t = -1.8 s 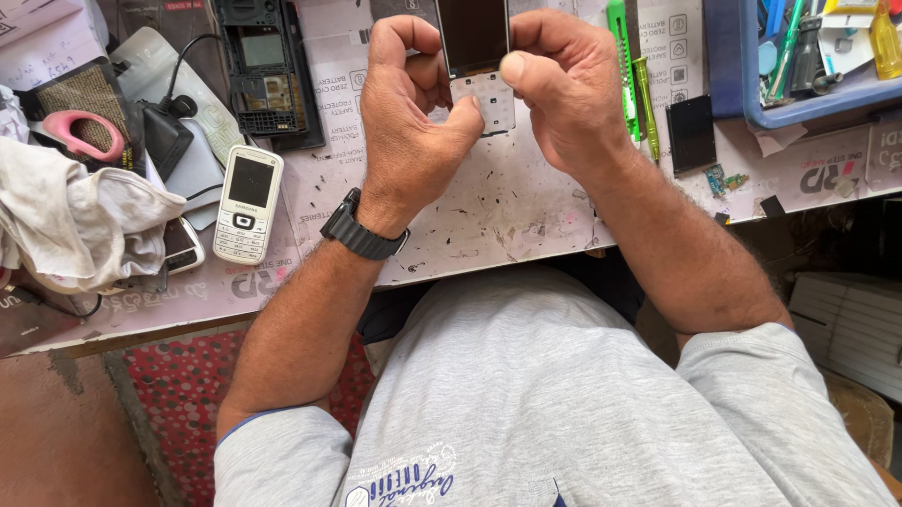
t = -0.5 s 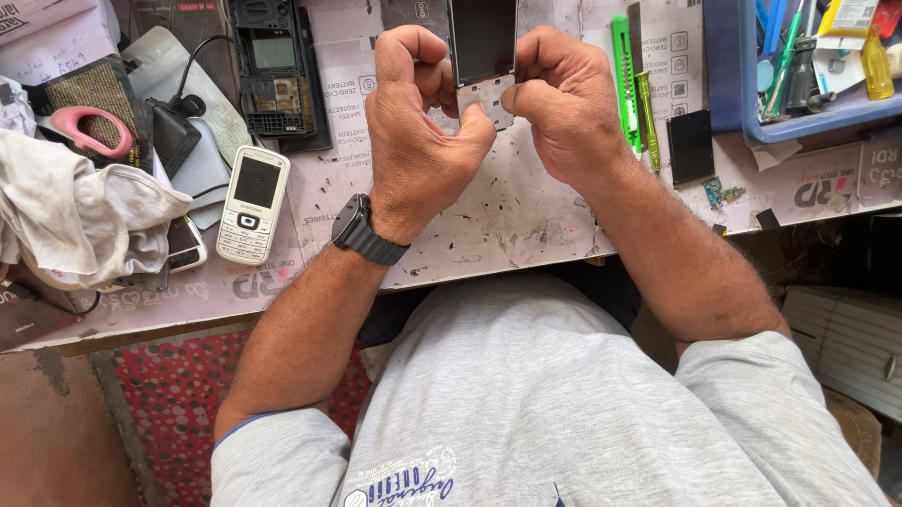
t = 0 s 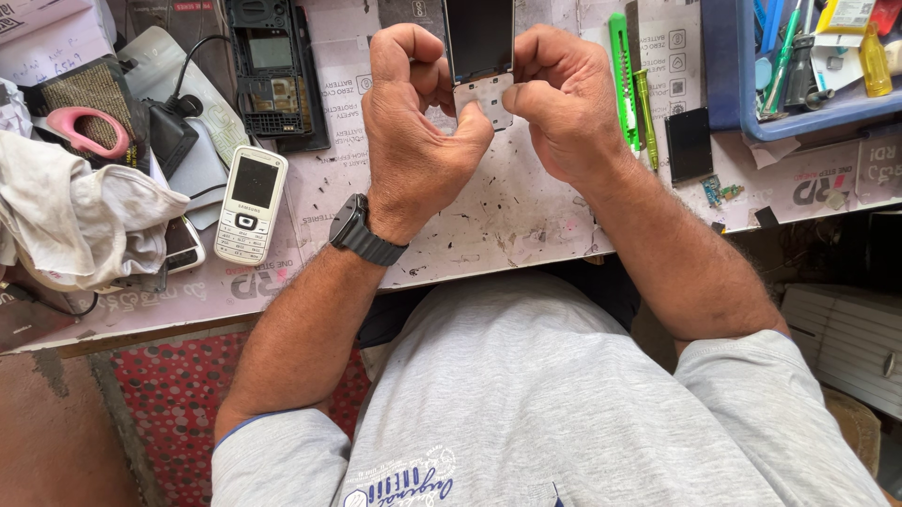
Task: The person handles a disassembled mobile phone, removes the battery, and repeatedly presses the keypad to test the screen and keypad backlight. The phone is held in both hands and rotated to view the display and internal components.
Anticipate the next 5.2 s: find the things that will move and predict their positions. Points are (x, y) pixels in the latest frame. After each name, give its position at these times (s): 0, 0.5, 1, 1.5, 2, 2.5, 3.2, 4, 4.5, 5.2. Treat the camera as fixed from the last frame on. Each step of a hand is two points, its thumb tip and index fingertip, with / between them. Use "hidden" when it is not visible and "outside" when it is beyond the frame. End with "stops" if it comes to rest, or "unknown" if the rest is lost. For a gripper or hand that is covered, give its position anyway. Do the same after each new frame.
disassembled phone board with screen: (481, 59) (483, 59) (484, 66) (486, 69) (485, 68) (485, 71) (488, 70) (491, 71) (491, 74) (488, 79)
left hand: (468, 102)/(438, 52) (471, 99)/(439, 48) (471, 108)/(441, 58) (474, 109)/(444, 62) (473, 110)/(444, 60) (476, 113)/(446, 64) (477, 112)/(448, 63) (477, 111)/(451, 65) (476, 115)/(449, 69) (474, 119)/(448, 75)
right hand: (513, 100)/(497, 75) (521, 102)/(498, 74) (518, 106)/(501, 81) (519, 106)/(505, 86) (518, 107)/(503, 85) (520, 110)/(506, 90) (522, 108)/(508, 91) stops

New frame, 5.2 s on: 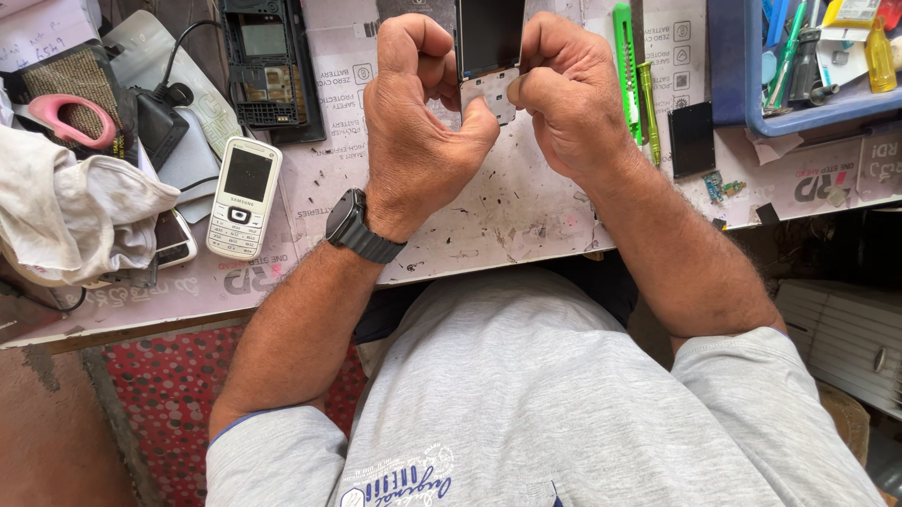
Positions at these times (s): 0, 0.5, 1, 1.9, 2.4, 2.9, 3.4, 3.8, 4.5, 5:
disassembled phone board with screen: (489, 54) (489, 53) (491, 57) (491, 65) (490, 70) (491, 71) (490, 77) (488, 83) (486, 89) (483, 93)
left hand: (475, 97)/(447, 47) (473, 96)/(446, 45) (474, 99)/(450, 51) (477, 106)/(451, 59) (477, 110)/(451, 65) (477, 111)/(454, 68) (478, 113)/(455, 74) (477, 118)/(451, 78) stops
right hand: (523, 91)/(511, 73) (522, 91)/(511, 72) (522, 94)/(511, 76) (521, 100)/(512, 83) (521, 104)/(509, 87) (520, 102)/(509, 87) (519, 107)/(511, 93) (519, 110)/(508, 98) (518, 118)/(504, 103) (516, 118)/(502, 101)

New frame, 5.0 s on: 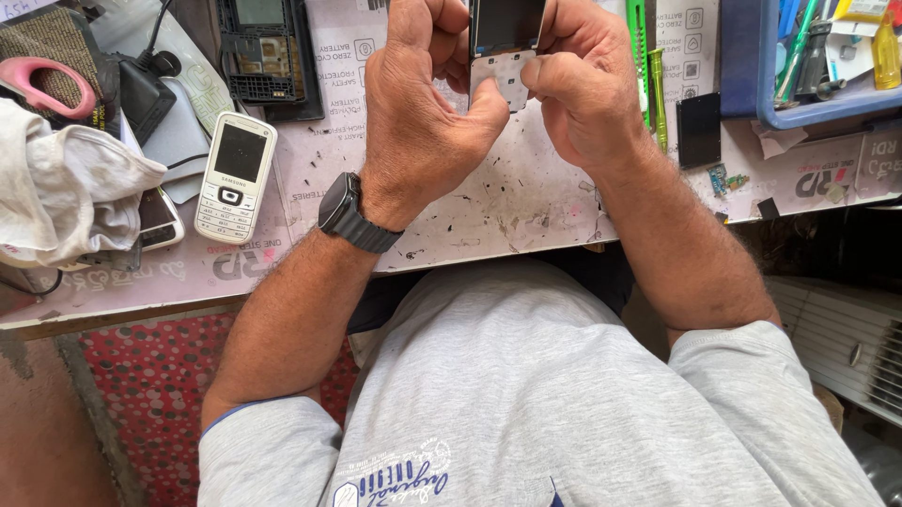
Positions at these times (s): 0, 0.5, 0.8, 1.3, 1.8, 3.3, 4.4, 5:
disassembled phone board with screen: (505, 41) (499, 23) (500, 11) outside (531, 29) outside outside outside
black phone battery: hidden hidden hidden hidden (550, 23) outside outside outside
left hand: (490, 78)/(467, 22) (482, 64)/(457, 15) (484, 60)/(459, 6) (546, 17)/outside (526, 39)/outside outside outside outside
right hand: (540, 74)/(525, 53) (536, 61)/(515, 34) (533, 33)/(520, 10) (566, 0)/outside (562, 61)/(555, 10) (582, 38)/outside (588, 10)/outside (590, 20)/outside

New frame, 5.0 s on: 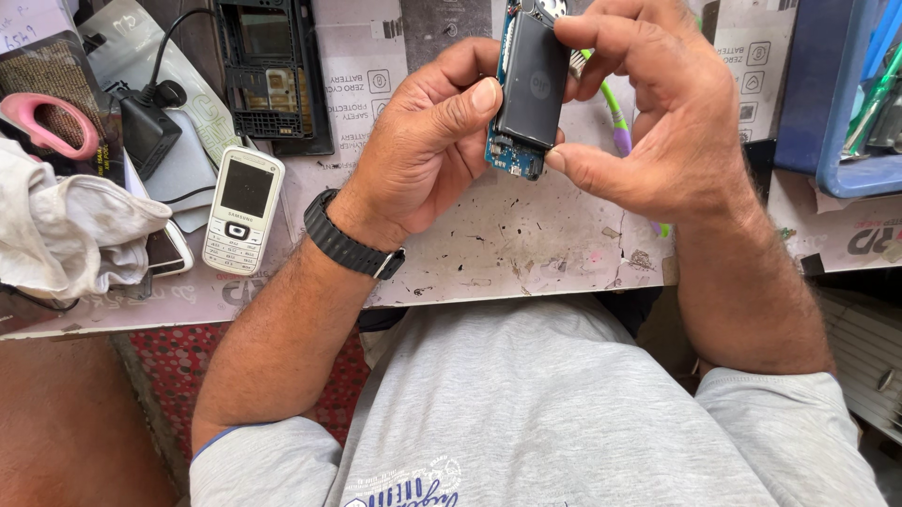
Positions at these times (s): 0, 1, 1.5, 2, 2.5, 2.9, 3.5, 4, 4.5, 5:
disassembled phone board with screen: (513, 85) (521, 82) (517, 77) (515, 75) (514, 72) (509, 70) (510, 83) (510, 89) (514, 96) (516, 103)
black phone battery: (536, 80) (609, 58) (567, 76) (540, 76) (536, 79) (530, 78) (533, 92) (532, 95) (533, 100) (536, 106)
left hand: (486, 88)/(522, 75) (481, 83)/(522, 67) (485, 93)/(526, 72) (482, 85)/(523, 69) (484, 84)/(521, 76) (480, 86)/(517, 74) (490, 104)/(520, 74) (498, 119)/(518, 83) (507, 127)/(518, 95) (515, 135)/(522, 95)
right hand: (554, 146)/(566, 36) (652, 90)/(595, 7) (591, 147)/(619, 32) (560, 147)/(576, 40) (563, 148)/(569, 48) (558, 149)/(560, 37) (549, 160)/(554, 39) (545, 152)/(553, 50) (549, 156)/(557, 54) (548, 169)/(559, 61)

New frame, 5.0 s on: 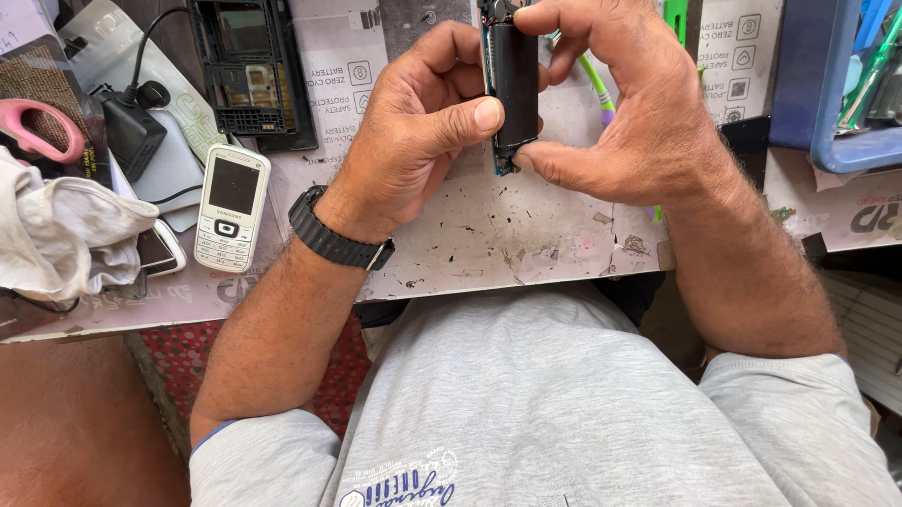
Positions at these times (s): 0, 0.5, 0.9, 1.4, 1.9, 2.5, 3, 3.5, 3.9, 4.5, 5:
disassembled phone board with screen: (495, 82) (496, 81) (501, 87) (507, 86) (495, 78) (502, 74) (495, 80) (472, 52) (476, 61) (490, 66) (492, 68)
left hand: (494, 114)/(503, 74) (497, 116)/(502, 76) (503, 122)/(507, 83) (495, 116)/(506, 80) (475, 105)/(491, 103) (486, 118)/(483, 110) (479, 118)/(455, 105) (475, 83)/(414, 92) (484, 87)/(425, 100) (497, 99)/(446, 116) (498, 101)/(448, 114)
right hand: (534, 149)/(536, 36) (537, 148)/(539, 37) (538, 148)/(539, 46) (537, 153)/(544, 38) (525, 153)/(527, 43) (518, 161)/(531, 42) (519, 171)/(527, 43) (538, 129)/(503, 70) (523, 106)/(512, 79) (538, 105)/(533, 98) (537, 105)/(532, 101)

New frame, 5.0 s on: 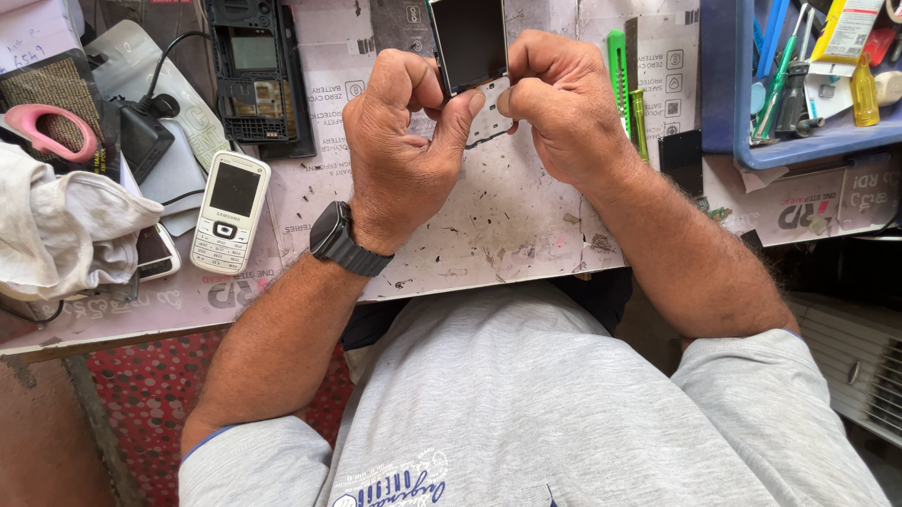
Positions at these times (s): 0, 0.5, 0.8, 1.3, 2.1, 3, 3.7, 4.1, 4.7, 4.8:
right hand: (510, 102)/(506, 97) (510, 100)/(509, 97) (509, 100)/(505, 98) (505, 100)/(506, 98) (508, 104)/(503, 97) (594, 14)/(571, 15) (586, 11)/(561, 20) (582, 12)/(555, 23) (503, 123)/(487, 88) (507, 125)/(488, 90)

